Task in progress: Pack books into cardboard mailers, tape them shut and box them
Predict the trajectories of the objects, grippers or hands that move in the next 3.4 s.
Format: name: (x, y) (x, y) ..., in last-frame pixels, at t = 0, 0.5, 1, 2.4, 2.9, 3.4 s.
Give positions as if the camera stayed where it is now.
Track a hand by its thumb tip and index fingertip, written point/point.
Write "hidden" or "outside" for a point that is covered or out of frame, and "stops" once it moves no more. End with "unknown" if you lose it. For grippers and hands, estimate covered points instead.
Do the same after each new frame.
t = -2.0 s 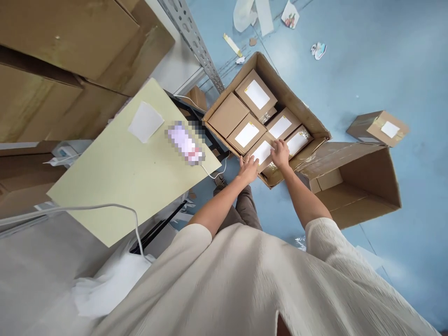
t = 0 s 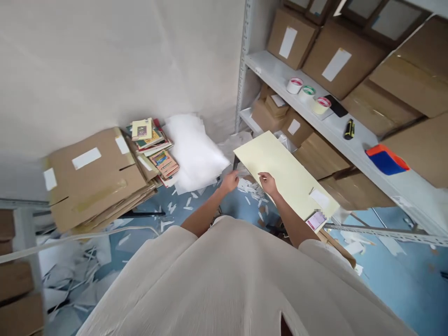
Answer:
small orange picture book: (165, 163) (165, 163) (165, 163) (208, 158) (257, 179) (277, 176)
left hand: (237, 177)/(241, 171) (206, 175)/(209, 168) (170, 175)/(173, 168) (203, 157)/(207, 151) (255, 172)/(258, 174) (270, 172)/(271, 175)
right hand: (260, 176)/(257, 175) (223, 169)/(222, 169) (185, 168)/(183, 168) (217, 161)/(216, 159) (263, 181)/(261, 178) (285, 188)/(284, 185)

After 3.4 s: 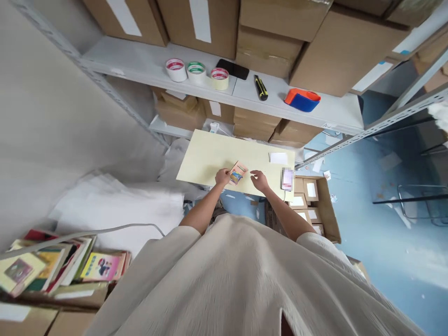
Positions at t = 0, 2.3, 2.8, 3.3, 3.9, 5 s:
small orange picture book: (238, 173) (227, 164) (233, 163) (234, 159) (222, 159) (201, 140)
left hand: (230, 173)/(233, 175) (220, 169)/(223, 164) (228, 172)/(230, 167) (232, 165)/(233, 163) (216, 161)/(219, 160) (202, 166)/(201, 149)
right hand: (251, 177)/(249, 173) (233, 170)/(233, 169) (238, 170)/(240, 170) (241, 161)/(240, 163) (228, 164)/(228, 166) (206, 164)/(203, 151)

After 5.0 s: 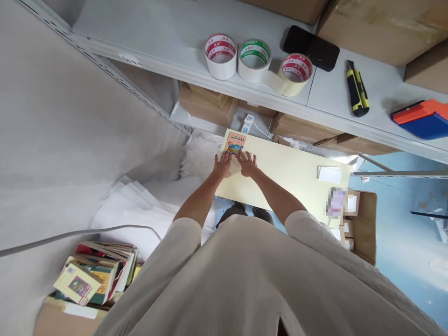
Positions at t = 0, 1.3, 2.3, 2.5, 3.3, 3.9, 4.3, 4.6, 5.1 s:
orange and blue tape dispenser: (422, 119) (422, 119) (334, 183) (317, 195) (323, 199) stops
left hand: (235, 175)/(234, 153) (282, 164)/(283, 148) (299, 181)/(298, 173) (296, 186)/(294, 181) (287, 194)/(284, 190) (261, 201)/(259, 194) (219, 221)/(219, 211) (192, 242)/(191, 232) (180, 259)/(179, 248)
right hand: (239, 172)/(235, 155) (362, 166)/(368, 153) (336, 192)/(333, 190) (316, 201)/(314, 201) (308, 207)/(308, 204) (285, 205)/(281, 203) (241, 215)/(237, 214) (209, 229)/(207, 229) (186, 235)/(191, 230)

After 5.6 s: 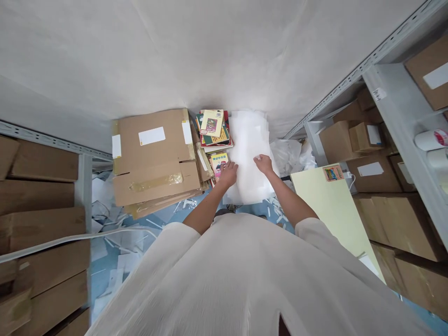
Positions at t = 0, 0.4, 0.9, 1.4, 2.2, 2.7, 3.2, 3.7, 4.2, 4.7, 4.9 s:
small orange picture book: (333, 173) (333, 173) (333, 173) (333, 173) (333, 173) (333, 173) (333, 173) (332, 169) (330, 169) (346, 188) (343, 206)
white foam wrapping sheet: (251, 159) (252, 159) (256, 164) (288, 184) (318, 211) (322, 214) (321, 209) (319, 205) stops
left hand: (233, 174)/(238, 167) (232, 172)/(235, 163) (236, 162)/(237, 156) (286, 179)/(289, 170) (305, 214)/(312, 208) (312, 216)/(315, 203) (318, 201)/(320, 192) (322, 171)/(324, 166) (321, 168)/(325, 163) (335, 185)/(337, 186) (331, 199)/(332, 201)
right hand: (254, 157)/(259, 161) (256, 144)/(263, 149) (270, 153)/(276, 159) (307, 190)/(311, 196) (328, 224)/(324, 220) (344, 230)/(343, 221) (320, 226)/(320, 219) (313, 216)/(318, 210) (312, 219)/(317, 215) (315, 225)/(321, 224) (316, 229)/(322, 229)

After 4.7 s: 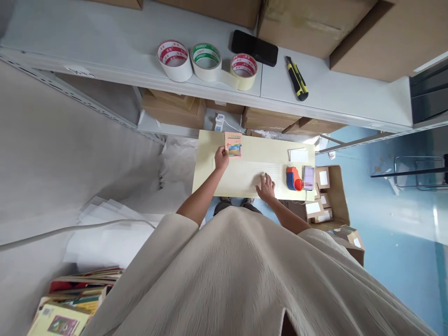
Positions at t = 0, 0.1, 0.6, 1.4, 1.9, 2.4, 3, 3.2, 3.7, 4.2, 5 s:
small orange picture book: (233, 145) (249, 157) (257, 174) (253, 170) (257, 173) (250, 170) (247, 171) (248, 171) (246, 169) (248, 166) (256, 168)
white foam wrapping sheet: (242, 175) (242, 175) (247, 177) (243, 175) (236, 175) (234, 173) (234, 173) (235, 172) (232, 171) (230, 172) (238, 170)
left hand: (226, 151)/(229, 150) (240, 162)/(241, 163) (251, 179)/(250, 180) (247, 172)/(247, 174) (252, 176)/(250, 178) (246, 175)/(244, 176) (240, 177)/(241, 175) (240, 178)/(240, 173) (240, 180)/(244, 173) (242, 181)/(248, 173) (256, 171)/(255, 171)
right hand: (258, 186)/(260, 176) (262, 187)/(265, 177) (271, 188)/(274, 180) (270, 182)/(268, 176) (269, 181)/(269, 176) (265, 180)/(268, 178) (265, 179)/(268, 178) (266, 178)/(268, 178) (248, 177)/(247, 177) (251, 181)/(246, 179) (258, 171)/(260, 174)

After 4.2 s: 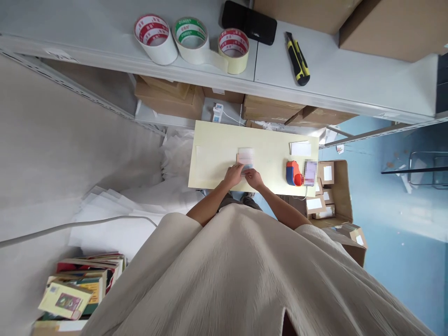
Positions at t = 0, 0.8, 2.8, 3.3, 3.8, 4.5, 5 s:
small orange picture book: (245, 160) (254, 162) (231, 157) (231, 157) (221, 149) (205, 137) (205, 143)
white foam wrapping sheet: (225, 165) (234, 164) (232, 161) (232, 161) (221, 153) (205, 140) (205, 145)
left hand: (239, 175)/(246, 167) (253, 165)/(253, 165) (225, 164)/(225, 161) (228, 164)/(224, 161) (217, 159)/(214, 151) (204, 152)/(201, 143) (214, 163)/(211, 154)
right hand: (248, 175)/(243, 173) (255, 164)/(257, 168) unknown

